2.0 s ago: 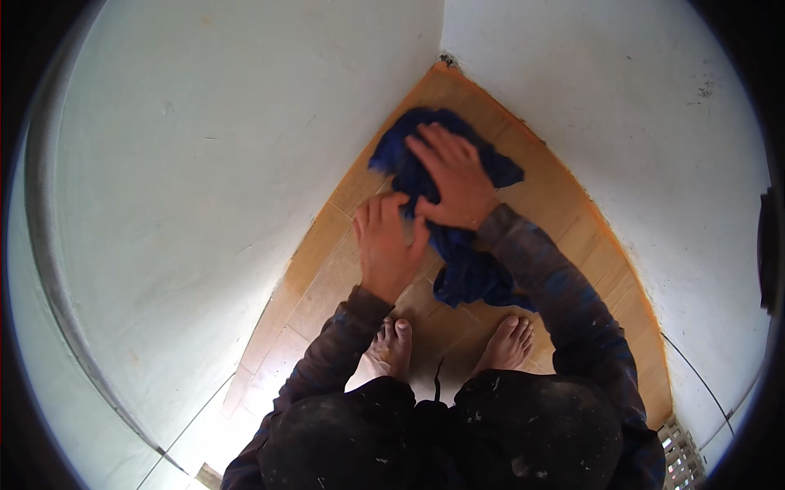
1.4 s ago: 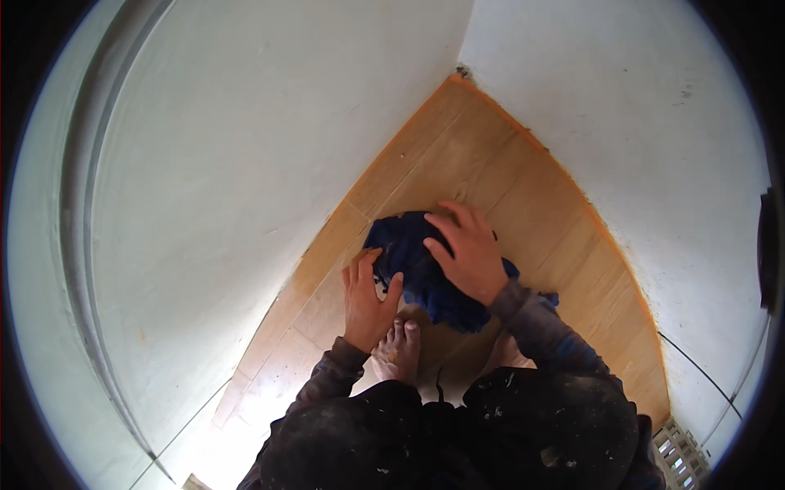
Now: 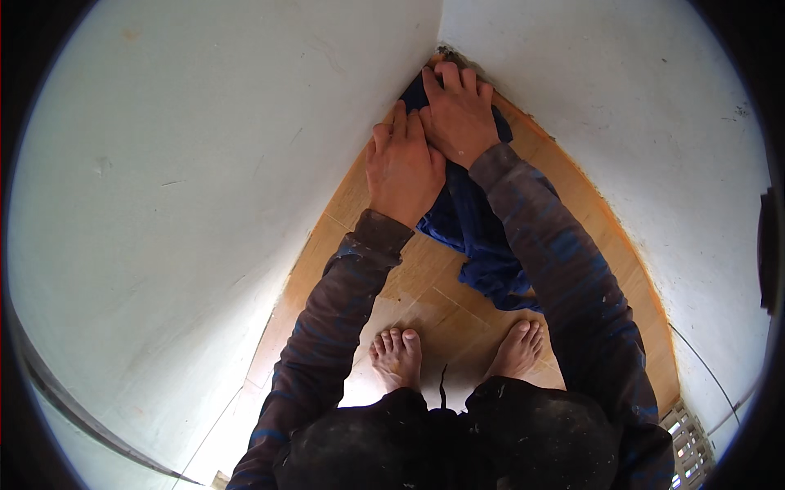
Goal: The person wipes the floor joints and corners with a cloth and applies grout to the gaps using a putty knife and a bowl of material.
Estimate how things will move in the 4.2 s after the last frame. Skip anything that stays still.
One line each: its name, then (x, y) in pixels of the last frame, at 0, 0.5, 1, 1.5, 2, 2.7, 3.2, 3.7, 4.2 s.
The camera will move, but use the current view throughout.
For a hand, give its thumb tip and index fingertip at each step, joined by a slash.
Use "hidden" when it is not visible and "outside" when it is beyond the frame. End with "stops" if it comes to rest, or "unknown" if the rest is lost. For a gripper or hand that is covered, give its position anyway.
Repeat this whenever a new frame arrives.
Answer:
dark blue cloth: (464, 196) (445, 206) (436, 220) (429, 253) (417, 281) (431, 202) (430, 196) (434, 202) (438, 198)
left hand: (428, 146)/(418, 113) (405, 176)/(394, 140) (372, 226)/(359, 190) (349, 286)/(329, 258) (372, 317)/(355, 303) (429, 204)/(410, 167) (432, 190)/(408, 150) (435, 165)/(408, 128) (454, 127)/(438, 89)
right hand: (420, 111)/(430, 74) (398, 137)/(411, 102) (366, 188)/(374, 144) (329, 266)/(326, 237) (404, 244)/(398, 253) (421, 152)/(429, 108) (421, 146)/(428, 102) (421, 118)/(431, 75) (457, 117)/(454, 84)

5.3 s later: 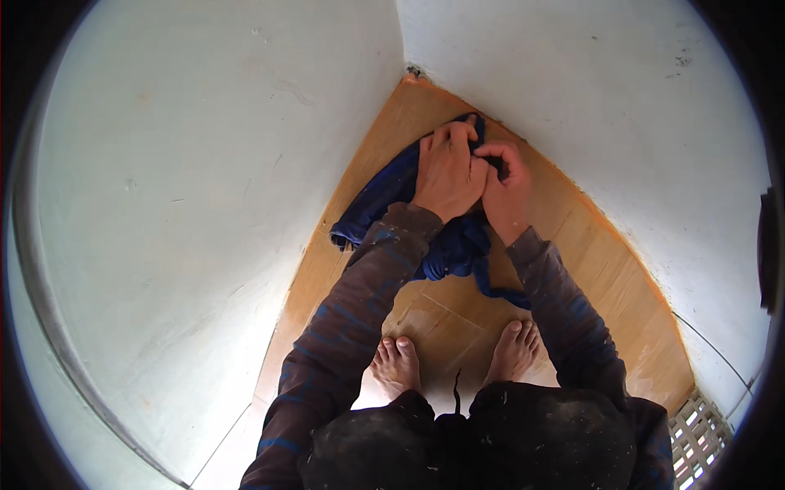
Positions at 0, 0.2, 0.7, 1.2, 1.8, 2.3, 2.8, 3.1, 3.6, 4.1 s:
dark blue cloth: (427, 211) (433, 226) (465, 250) (447, 265) (491, 287) (479, 258) (464, 242) (483, 249) (498, 248) (492, 238)
left hand: (474, 157)/(468, 134) (505, 199)/(502, 176) (509, 222)/(507, 202) (503, 234)/(501, 220) (522, 292)/(523, 278) (488, 221)/(465, 165) (471, 163)/(461, 114) (517, 201)/(520, 150) (558, 269)/(579, 230) (549, 221)/(561, 192)
right hand: (486, 167)/(479, 154) (513, 205)/(507, 190) (513, 260)/(504, 245) (530, 299)/(524, 282) (591, 268)/(571, 258) (491, 249)/(500, 202) (484, 234)/(490, 201) (515, 250)/(518, 231) (546, 293)/(546, 291) (596, 446)/(596, 441)

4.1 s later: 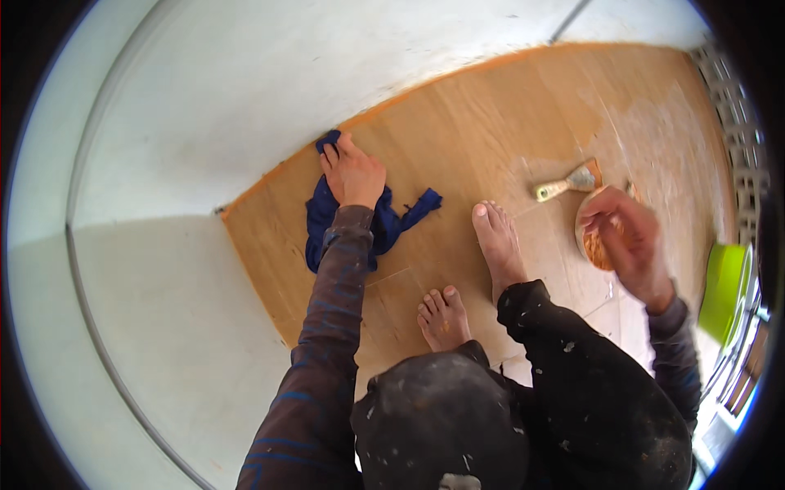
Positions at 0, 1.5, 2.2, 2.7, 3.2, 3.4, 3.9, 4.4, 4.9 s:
dark blue cloth: (356, 213) (432, 172) (383, 189) (356, 227) (363, 209) (347, 223) (357, 243) (392, 209) (361, 225)
left hand: (368, 157)/(348, 138) (417, 195)/(408, 164) (391, 201)/(373, 177) (348, 246)/(330, 229) (358, 226)/(341, 208) (337, 240)/(317, 227) (357, 271)/(322, 253) (389, 254)/(379, 228) (340, 255)/(325, 242)
right hand: (604, 219)/(588, 216) (464, 119)/(472, 109) (388, 141)/(394, 106) (338, 200)/(322, 180) (355, 154)/(356, 134) (316, 172)/(314, 152) (344, 181)/(330, 177) (406, 175)/(426, 137) (336, 169)/(334, 139)

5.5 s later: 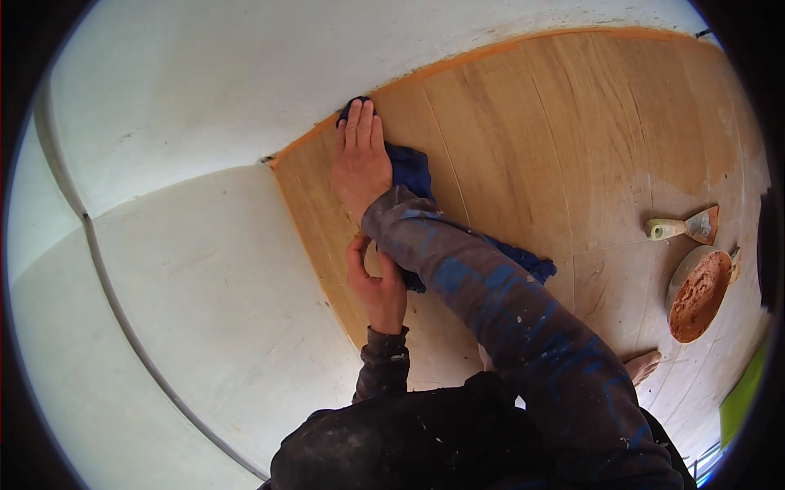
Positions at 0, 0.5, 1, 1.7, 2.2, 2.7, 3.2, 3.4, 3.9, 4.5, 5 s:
dark blue cloth: (410, 202) (406, 235) (387, 224) (386, 227) (388, 230) (391, 227) (395, 228) (375, 245) (323, 253) (356, 246) (425, 185)
left hand: (381, 246)/(366, 232) (391, 260)/(377, 255) (329, 174)/(335, 179) (302, 133)/(305, 138) (308, 134)/(315, 138) (333, 137)/(341, 141) (364, 191)/(357, 188) (347, 206)/(345, 204) (320, 233)/(326, 227) (398, 204)/(362, 180) (370, 165)/(326, 164)
right hand: (345, 153)/(346, 119) (329, 259)/(313, 247) (374, 176)/(380, 166) (349, 191)/(343, 171) unknown

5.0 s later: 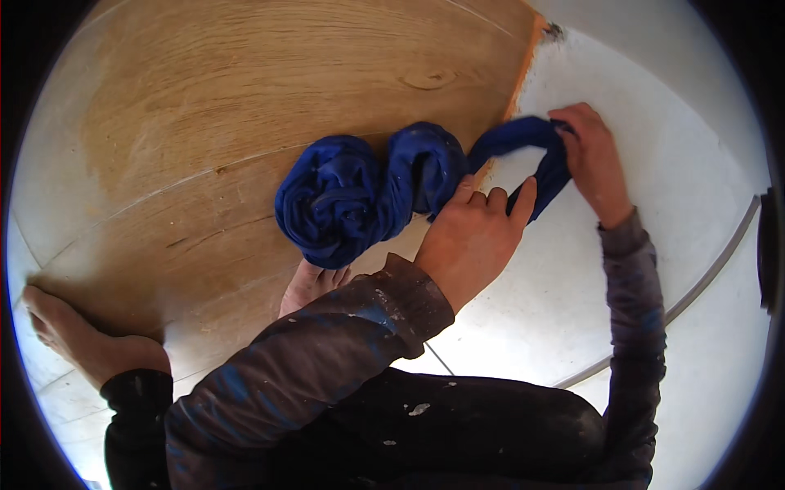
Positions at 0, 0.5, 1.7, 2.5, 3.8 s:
left hand: (494, 222)/(523, 180) (510, 211)/(512, 161) (486, 213)/(500, 179) (488, 209)/(502, 175) (486, 207)/(506, 180)
right hand: (562, 132)/(556, 115) (559, 133)/(560, 122) (515, 130)/(511, 126) (514, 125)/(514, 122) (531, 124)/(535, 116)

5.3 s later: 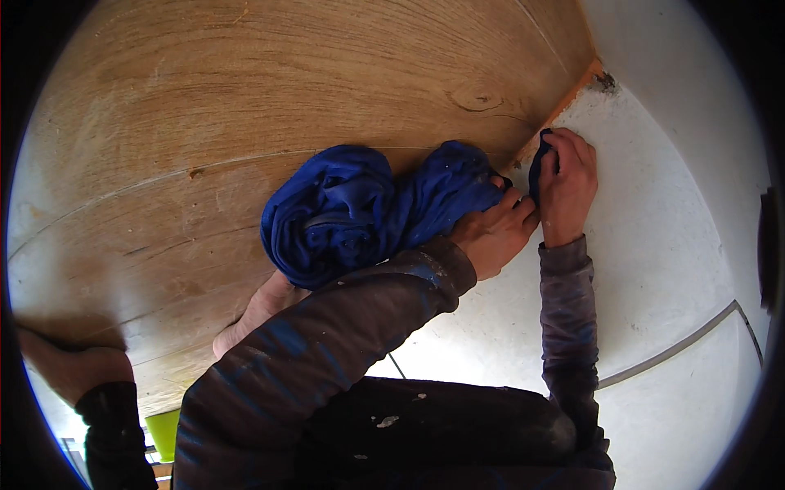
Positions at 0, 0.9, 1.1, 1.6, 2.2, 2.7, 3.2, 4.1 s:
dark blue cloth: (390, 211) (384, 201) (393, 197) (391, 203) (388, 204) (390, 199) (393, 192) (396, 188)
left hand: (497, 237)/(524, 218) (478, 244)/(492, 236) (470, 254)/(487, 246) (504, 232)/(544, 191) (493, 242)/(530, 216) (519, 218)/(554, 174) (499, 224)/(534, 207) (506, 213)/(533, 206)
right hand: (546, 151)/(548, 136) (523, 182)/(519, 165) (512, 199)/(505, 181) (569, 136)/(566, 118) (547, 159)/(545, 145) (581, 114)/(577, 97) (548, 148)/(546, 127) (555, 143)/(551, 123)

